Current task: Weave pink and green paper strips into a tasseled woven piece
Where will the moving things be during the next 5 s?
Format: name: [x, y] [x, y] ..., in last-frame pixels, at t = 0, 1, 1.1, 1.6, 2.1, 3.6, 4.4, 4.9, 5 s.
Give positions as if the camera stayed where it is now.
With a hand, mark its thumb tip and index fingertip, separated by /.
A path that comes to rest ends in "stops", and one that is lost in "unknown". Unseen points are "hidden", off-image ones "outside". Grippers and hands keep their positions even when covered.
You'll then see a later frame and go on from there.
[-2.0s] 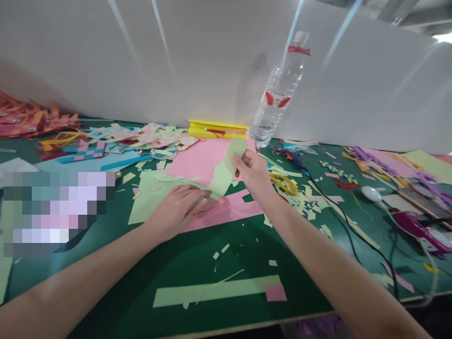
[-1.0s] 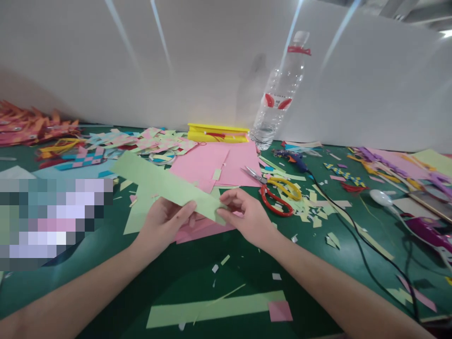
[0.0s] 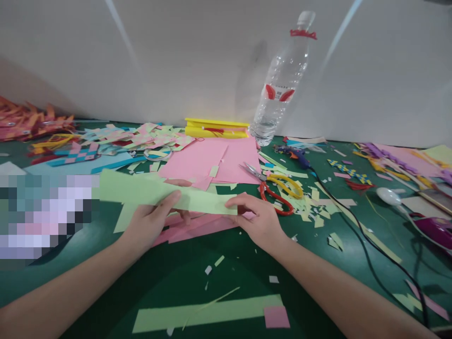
light green paper strip: [169, 196] [172, 191] [172, 192] [170, 188] [170, 192] [173, 189] [177, 189] [201, 188] [213, 184]
left hand: [180, 191]/[188, 181] [211, 196]/[212, 196] [210, 196]/[212, 196] [213, 194]/[209, 197] [214, 197]/[207, 200] [218, 200]/[215, 203] [216, 196]/[214, 201] [201, 182]/[198, 187] [195, 176]/[191, 185]
right hand: [225, 214]/[224, 210] [229, 202]/[228, 198] [229, 202]/[230, 195] [226, 204]/[228, 204] [231, 200]/[229, 205] [226, 207]/[226, 206] [227, 205]/[230, 207] [245, 192]/[250, 197] [256, 187]/[263, 194]

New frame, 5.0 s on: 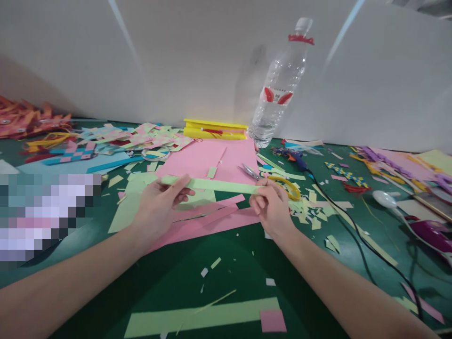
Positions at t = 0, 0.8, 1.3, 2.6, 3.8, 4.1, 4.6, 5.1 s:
light green paper strip: [210, 185] [244, 214] [251, 212] [254, 203] [271, 213] [273, 213] [278, 218] [269, 201]
left hand: [193, 177]/[189, 186] [210, 221]/[203, 227] [208, 217]/[203, 228] [204, 210]/[199, 220] [212, 223]/[213, 235] [211, 224]/[209, 241] [214, 233]/[214, 240] [212, 223]/[211, 231]
right hand: [254, 188]/[261, 195] [218, 217]/[219, 223] [222, 209]/[222, 221] [227, 200]/[229, 211] [217, 220]/[221, 232] [217, 218]/[226, 237] [214, 228]/[219, 242] [222, 210]/[220, 218]

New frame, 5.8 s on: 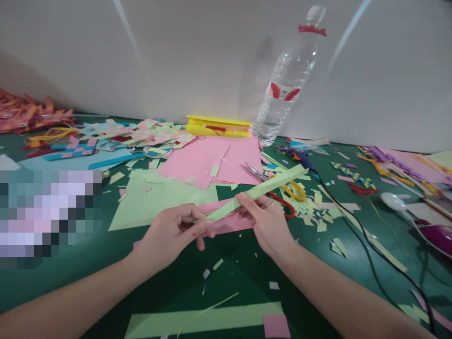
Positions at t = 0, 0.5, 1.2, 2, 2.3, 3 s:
light green paper strip: [254, 193] [240, 195] [218, 185] [239, 202] [244, 196] [248, 203]
left hand: [213, 221]/[207, 232] [207, 216]/[201, 227] [187, 194]/[182, 203] [195, 204]/[191, 210] [210, 228]/[203, 236] [208, 225]/[208, 232]
right hand: [240, 193]/[237, 197] [257, 179]/[256, 184] [266, 172]/[264, 176] [223, 219]/[219, 215] [225, 219]/[224, 222] [234, 201]/[227, 209]

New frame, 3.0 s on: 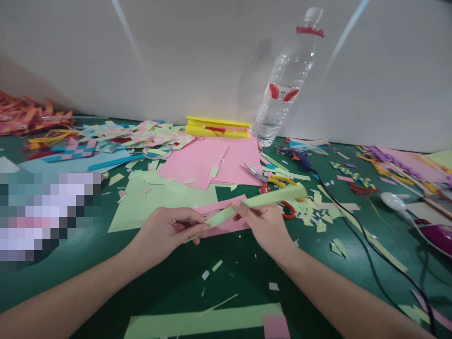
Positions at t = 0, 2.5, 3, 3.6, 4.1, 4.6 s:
light green paper strip: [247, 204] hidden [200, 210] [225, 204] [198, 211] [194, 208]

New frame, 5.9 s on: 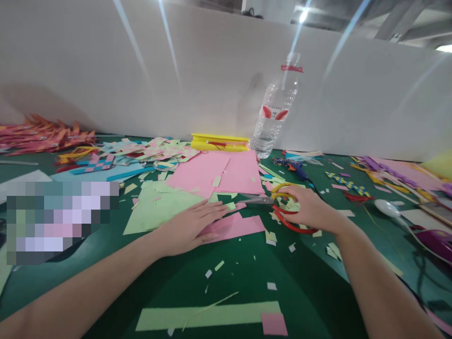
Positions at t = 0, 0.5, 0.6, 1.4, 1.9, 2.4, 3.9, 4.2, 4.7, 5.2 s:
scissors with red and yellow handles: [271, 201] [270, 200] [270, 199] [265, 205] [269, 206] [274, 199] [267, 209] [265, 209] [263, 210] [260, 211]
right hand: [278, 213]/[273, 196] [277, 212]/[271, 197] [277, 211]/[271, 196] [275, 213]/[267, 201] [278, 212]/[271, 201] [280, 210]/[276, 195] [277, 217]/[267, 207] [276, 218]/[265, 206] [274, 218]/[263, 207] [271, 219]/[261, 207]

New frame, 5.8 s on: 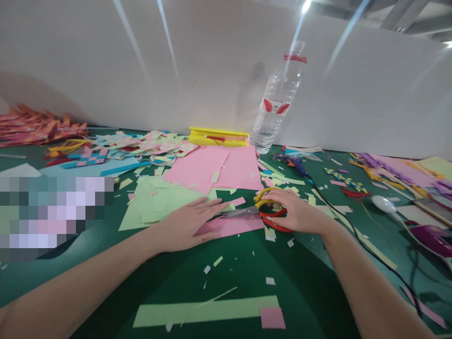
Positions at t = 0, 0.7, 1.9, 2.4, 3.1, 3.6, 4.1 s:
scissors with red and yellow handles: [256, 210] [268, 201] [256, 210] [262, 208] [257, 210] [254, 211] [253, 212]
left hand: [220, 235]/[229, 207] [206, 208]/[215, 199] [208, 219]/[232, 210] [215, 231]/[229, 207] stops
right hand: [266, 219]/[257, 207] [275, 213]/[270, 197] [265, 220]/[257, 206] [271, 218]/[262, 205] [265, 220]/[257, 205] [262, 220]/[255, 207] [261, 221]/[253, 207]

